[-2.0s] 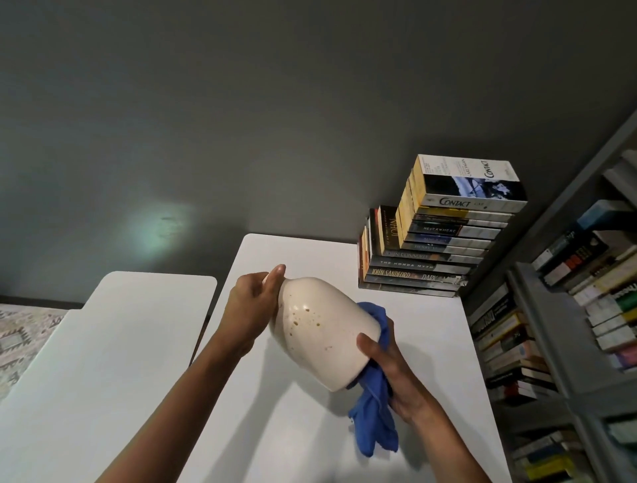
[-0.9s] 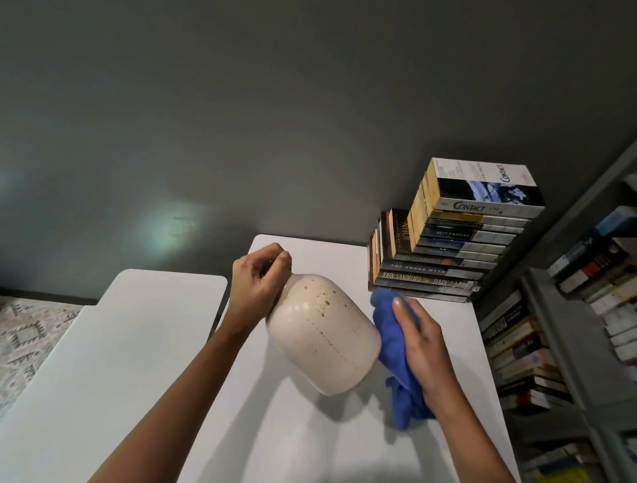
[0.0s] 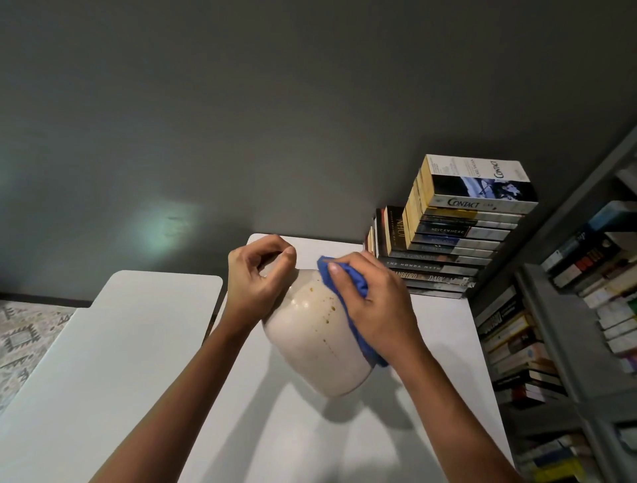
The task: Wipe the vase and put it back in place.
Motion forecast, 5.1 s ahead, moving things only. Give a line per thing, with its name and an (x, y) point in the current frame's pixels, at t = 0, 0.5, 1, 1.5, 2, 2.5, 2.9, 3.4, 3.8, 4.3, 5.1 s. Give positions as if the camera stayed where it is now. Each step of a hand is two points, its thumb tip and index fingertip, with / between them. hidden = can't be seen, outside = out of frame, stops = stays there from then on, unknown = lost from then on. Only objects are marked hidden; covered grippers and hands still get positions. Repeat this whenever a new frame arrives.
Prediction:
white ceramic vase: (317, 333) (314, 335) (313, 337) (316, 340) (300, 324) (301, 325) (300, 320) (302, 322) (308, 315) (316, 318) (308, 332)
blue cloth: (350, 307) (341, 288) (335, 303) (339, 287) (352, 343) (348, 309) (358, 304) (337, 314) (365, 360) (349, 406) (371, 283)
left hand: (288, 249)/(291, 267) (287, 246)/(290, 267) (295, 253)/(299, 267) (291, 254)/(293, 270) (272, 245)/(270, 264) (267, 247)/(271, 266) (260, 249)/(254, 271) (275, 245)/(276, 268) (262, 249)/(259, 271) (257, 237)/(272, 263) (285, 252)/(284, 277)
right hand: (333, 263)/(331, 272) (329, 275)/(322, 269) (321, 297)/(314, 288) (328, 278)/(318, 268) (345, 342)/(344, 318) (336, 302)/(333, 284) (350, 303)/(346, 281) (297, 320)/(293, 299) (364, 303)/(358, 292) (370, 322)/(336, 313) (304, 268)/(307, 268)

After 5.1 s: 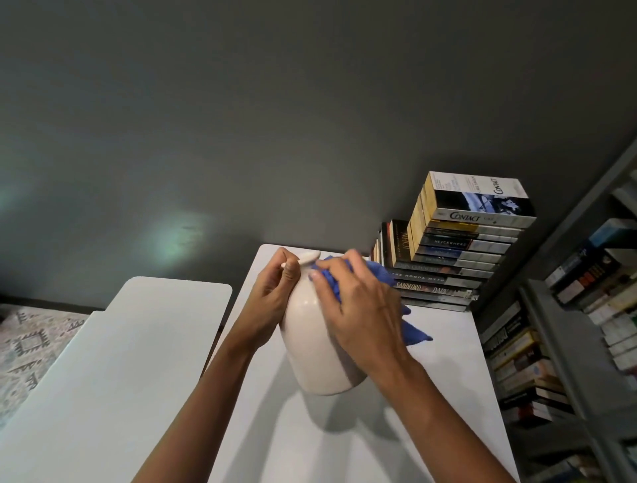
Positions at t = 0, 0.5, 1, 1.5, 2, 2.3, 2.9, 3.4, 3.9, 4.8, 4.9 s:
white ceramic vase: (317, 330) (316, 337) (316, 332) (318, 332) (309, 325) (309, 316) (305, 335) (294, 327) (297, 296) (302, 258) (304, 255)
blue cloth: (376, 284) (331, 290) (360, 303) (371, 336) (334, 326) (333, 344) (350, 298) (373, 434) (331, 354) (325, 328) (329, 318)
left hand: (297, 255)/(296, 279) (295, 260)/(296, 284) (293, 251)/(300, 274) (333, 258)/(310, 273) (317, 255)/(296, 272) (301, 255)/(288, 266) (267, 252)/(285, 268) (255, 244)/(267, 263) (265, 229)/(267, 246) (292, 226)/(292, 224) (298, 227)/(297, 223)
right hand: (316, 268)/(317, 270) (302, 279)/(308, 277) (323, 257)/(323, 258) (350, 278)/(343, 276) (300, 335)/(296, 321) (301, 354)/(297, 345) (325, 264)/(319, 259) (346, 365)/(332, 378) (325, 340)/(326, 327) (311, 291)/(322, 283) (311, 286)/(332, 266)

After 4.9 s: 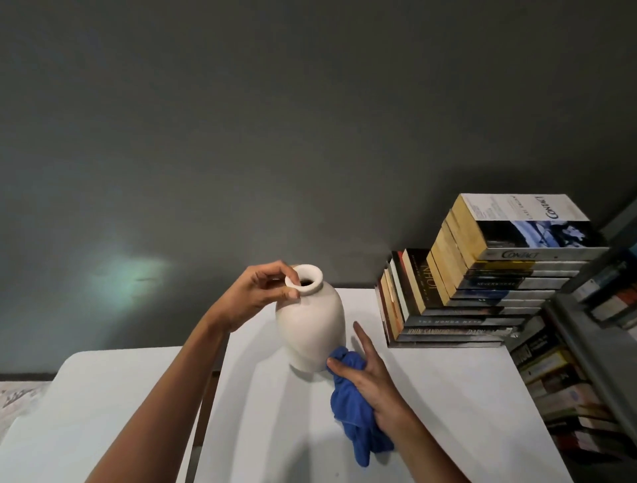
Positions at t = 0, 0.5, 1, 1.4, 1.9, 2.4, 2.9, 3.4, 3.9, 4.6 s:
white ceramic vase: (311, 321) (316, 302) stops
blue cloth: (355, 406) (341, 370) (336, 368) (336, 369) (337, 367) (351, 395) outside outside outside outside
left hand: (304, 295)/(299, 286) (307, 282)/(311, 262) (308, 280)/(320, 258) (308, 281)/(321, 262) (307, 288)/(316, 265) (304, 337)/(308, 336) (384, 447)/(373, 420) outside outside outside
right hand: (325, 362)/(346, 324) (312, 335)/(335, 309) (302, 331)/(331, 307) (302, 329)/(331, 308) (303, 329)/(330, 308) (332, 376)/(337, 354) outside/(395, 461) outside outside outside

